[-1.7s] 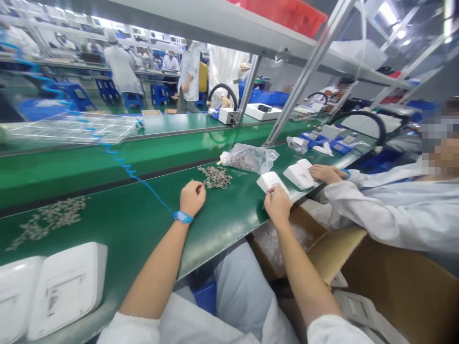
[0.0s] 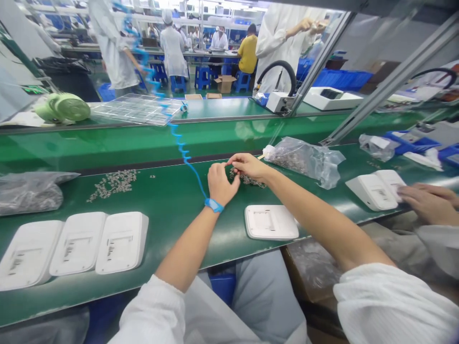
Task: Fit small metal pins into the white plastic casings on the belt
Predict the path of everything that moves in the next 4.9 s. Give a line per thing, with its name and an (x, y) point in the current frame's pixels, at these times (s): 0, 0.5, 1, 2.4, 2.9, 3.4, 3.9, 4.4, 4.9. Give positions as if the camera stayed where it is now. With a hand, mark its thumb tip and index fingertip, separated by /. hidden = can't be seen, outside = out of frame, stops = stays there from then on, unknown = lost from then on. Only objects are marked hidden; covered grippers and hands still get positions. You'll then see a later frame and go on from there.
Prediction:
small metal pin: (229, 164) (234, 172) (239, 172) (262, 210) (263, 210) (269, 217) stops
left hand: (236, 175)/(233, 169) (231, 174)/(232, 169) (236, 172)/(236, 174) (256, 208)/(255, 208) (258, 210)/(254, 208) (263, 214)/(258, 210) stops
right hand: (228, 163)/(228, 165) (236, 170)/(237, 163) (241, 171)/(241, 166) (265, 212)/(266, 215) (264, 214)/(266, 210) (282, 229)/(274, 226) (282, 231)/(270, 223) stops

